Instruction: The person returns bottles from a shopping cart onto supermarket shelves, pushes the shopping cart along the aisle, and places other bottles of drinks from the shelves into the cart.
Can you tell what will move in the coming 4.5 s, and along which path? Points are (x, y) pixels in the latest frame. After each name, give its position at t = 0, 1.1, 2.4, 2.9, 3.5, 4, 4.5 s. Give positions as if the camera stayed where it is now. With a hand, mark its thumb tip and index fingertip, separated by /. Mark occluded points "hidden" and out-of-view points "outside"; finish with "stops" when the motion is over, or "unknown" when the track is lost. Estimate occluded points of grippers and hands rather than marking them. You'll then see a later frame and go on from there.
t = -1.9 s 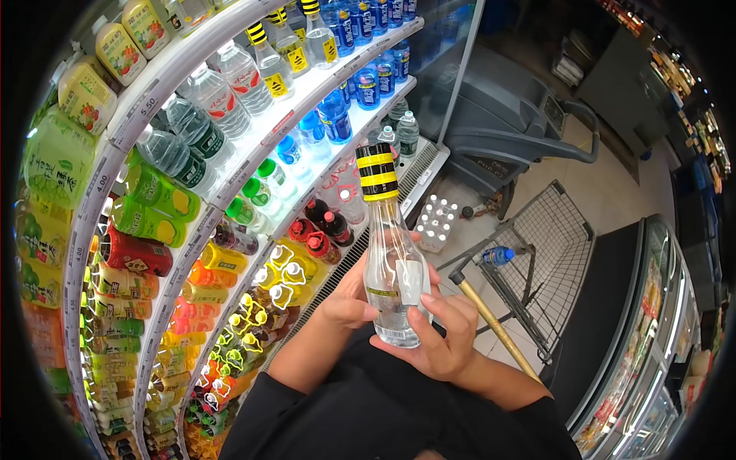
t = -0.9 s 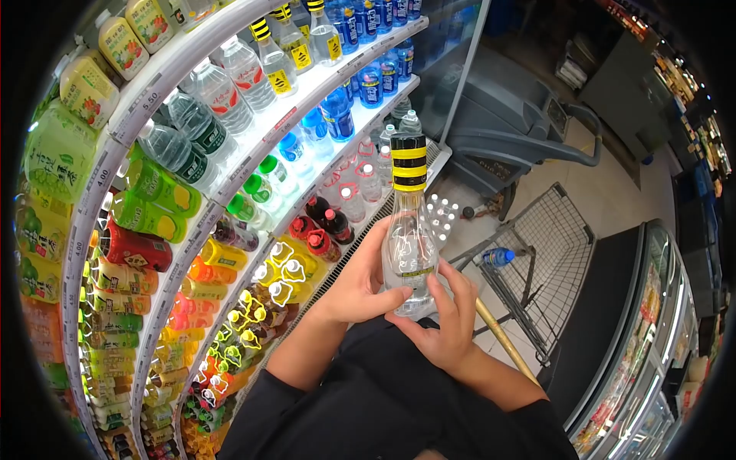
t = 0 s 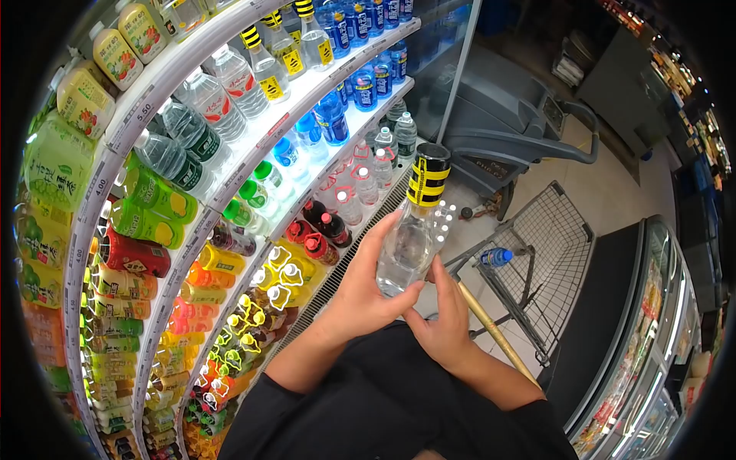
clear bottle with yellow-black striped cap: (411, 232) (509, 134) (464, 202) (345, 97) (303, 59) (309, 52) (293, 54)
left hand: (414, 285)/(394, 212) (494, 196)/(474, 97) (483, 257)/(464, 191) (351, 125)/(329, 88) (311, 46)/(302, 35) (306, 41)/(299, 25) (288, 37)/(269, 20)
right hand: (401, 305)/(437, 256) (457, 230)/(495, 153) (478, 261)/(476, 204) (351, 128)/(354, 91) (302, 83)/(327, 46) (309, 82)/(320, 50) (301, 78)/(306, 48)

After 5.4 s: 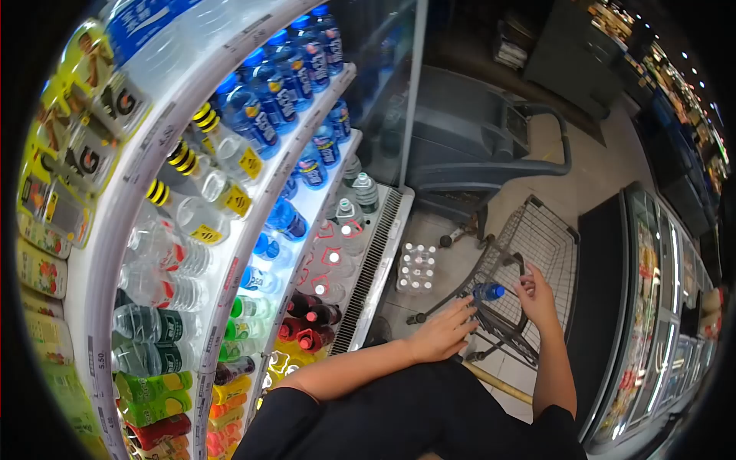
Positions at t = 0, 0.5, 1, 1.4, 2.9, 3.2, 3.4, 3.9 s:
blue Mizone drink bottle: (489, 292) (489, 292) (489, 294) (485, 293) (561, 288) (554, 301) (551, 302) (547, 306)
wire shopping cart with yellow handle: (523, 282) (520, 308) (530, 296) (525, 285) (567, 308) stops
left hand: (464, 343)/(479, 322) (495, 392)/(513, 347) (498, 389)/(509, 351) (490, 387)/(496, 357) (584, 310)/(581, 284) (577, 326)/(575, 294) (572, 326)/(569, 294) (569, 328)/(567, 297)
right hand: (515, 286)/(525, 266) (543, 373)/(550, 370) (491, 301)/(497, 291) (491, 295)/(499, 288) (586, 327)/(599, 298) (577, 339)/(588, 312) (574, 341)/(589, 310) (569, 344)/(582, 313)

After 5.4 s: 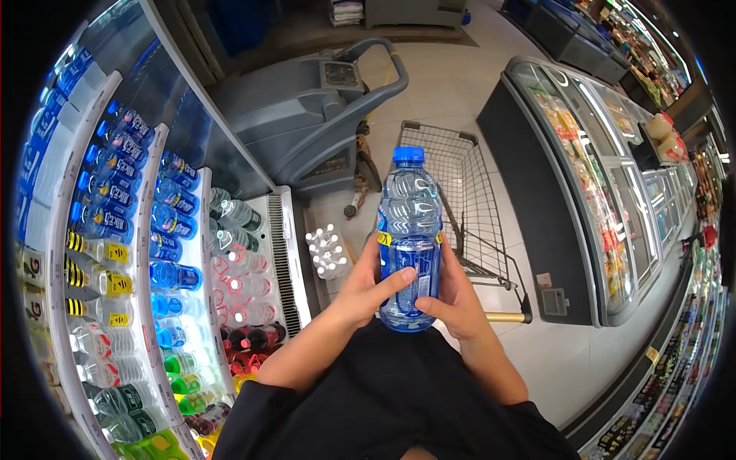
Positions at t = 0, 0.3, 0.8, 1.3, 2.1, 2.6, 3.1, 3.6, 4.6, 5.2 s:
blue Mizone drink bottle: (408, 240) (410, 239) (415, 238) (420, 240) (417, 243) (416, 245) (430, 243) (418, 246) (425, 235) (451, 233)
left hand: (412, 273)/(404, 228) (414, 266)/(401, 223) (415, 279)/(408, 223) (420, 289)/(413, 227) (417, 295)/(405, 227) (393, 257)/(401, 227) (415, 283)/(403, 221) (399, 254)/(417, 237) (386, 249)/(402, 218) (420, 277)/(426, 227)
right hand: (415, 303)/(434, 229) (414, 298)/(437, 228) (416, 301)/(444, 229) (415, 305)/(453, 234) unknown

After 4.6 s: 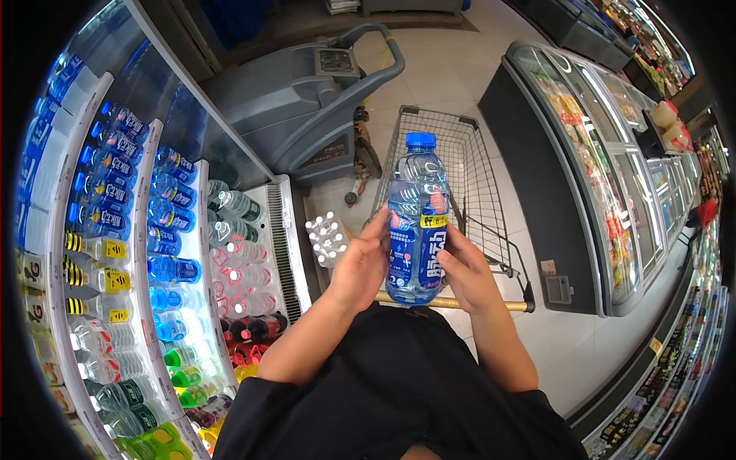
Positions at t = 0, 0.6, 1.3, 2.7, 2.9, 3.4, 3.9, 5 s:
blue Mizone drink bottle: (417, 221) (443, 217) (430, 230) (223, 244) (183, 235) (172, 232) (170, 236) (175, 269)
wire shopping cart with yellow handle: (460, 201) (460, 201) (460, 201) (460, 201) (460, 201) (460, 201) (460, 201) (452, 148)
left hand: (374, 236)/(394, 203) (409, 266)/(417, 212) (431, 286)/(404, 233) (240, 252)/(208, 251) (192, 235)/(157, 242) (173, 229)/(150, 231) (174, 228)/(151, 239) (426, 292)/(432, 250)
right hand: (438, 253)/(434, 216) (473, 238)/(453, 210) (456, 253)/(438, 212) (235, 260)/(219, 222) (192, 246)/(180, 215) (179, 239)/(169, 215) (173, 241)/(165, 220) (487, 277)/(491, 262)

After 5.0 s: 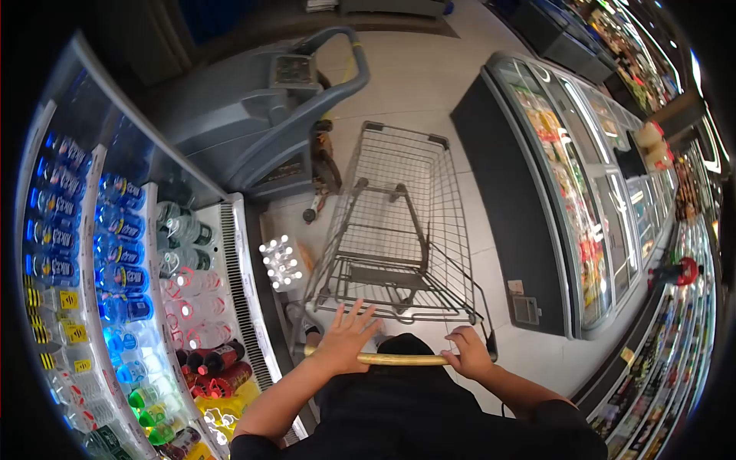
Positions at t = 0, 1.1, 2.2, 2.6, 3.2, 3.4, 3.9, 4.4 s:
wire shopping cart with yellow handle: (397, 242) (495, 318) (524, 376) (531, 391) (498, 386) (491, 385) (473, 385) (468, 376)
left hand: (370, 366)/(380, 322) (458, 396)/(448, 402) unknown
right hand: (445, 350)/(452, 335) (521, 372)/(522, 370) unknown

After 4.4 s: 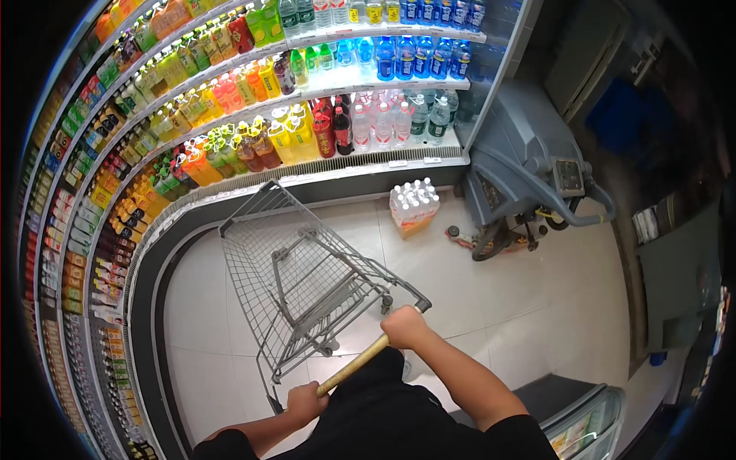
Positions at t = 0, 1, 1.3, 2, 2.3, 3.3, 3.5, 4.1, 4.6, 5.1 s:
wire shopping cart with yellow handle: (311, 287) (292, 205) (289, 187) (299, 152) (287, 152) (242, 165) (242, 164) (243, 168) (249, 176) (255, 185)
left hand: (322, 391)/(313, 391) (349, 298)/(341, 304) (350, 259)/(344, 267) (349, 219)/(345, 225) (338, 222)/(334, 229) (311, 212)/(309, 219) (308, 214)/(301, 224) (304, 213)/(297, 225) stops
right hand: (392, 330)/(393, 329) (381, 210)/(383, 210) (373, 180)/(376, 178) (369, 148)/(369, 148) (360, 151)/(360, 150) (325, 148)/(325, 146) (323, 147)/(324, 145) (317, 148)/(317, 145) (314, 98)/(316, 94) (334, 114)/(339, 108)

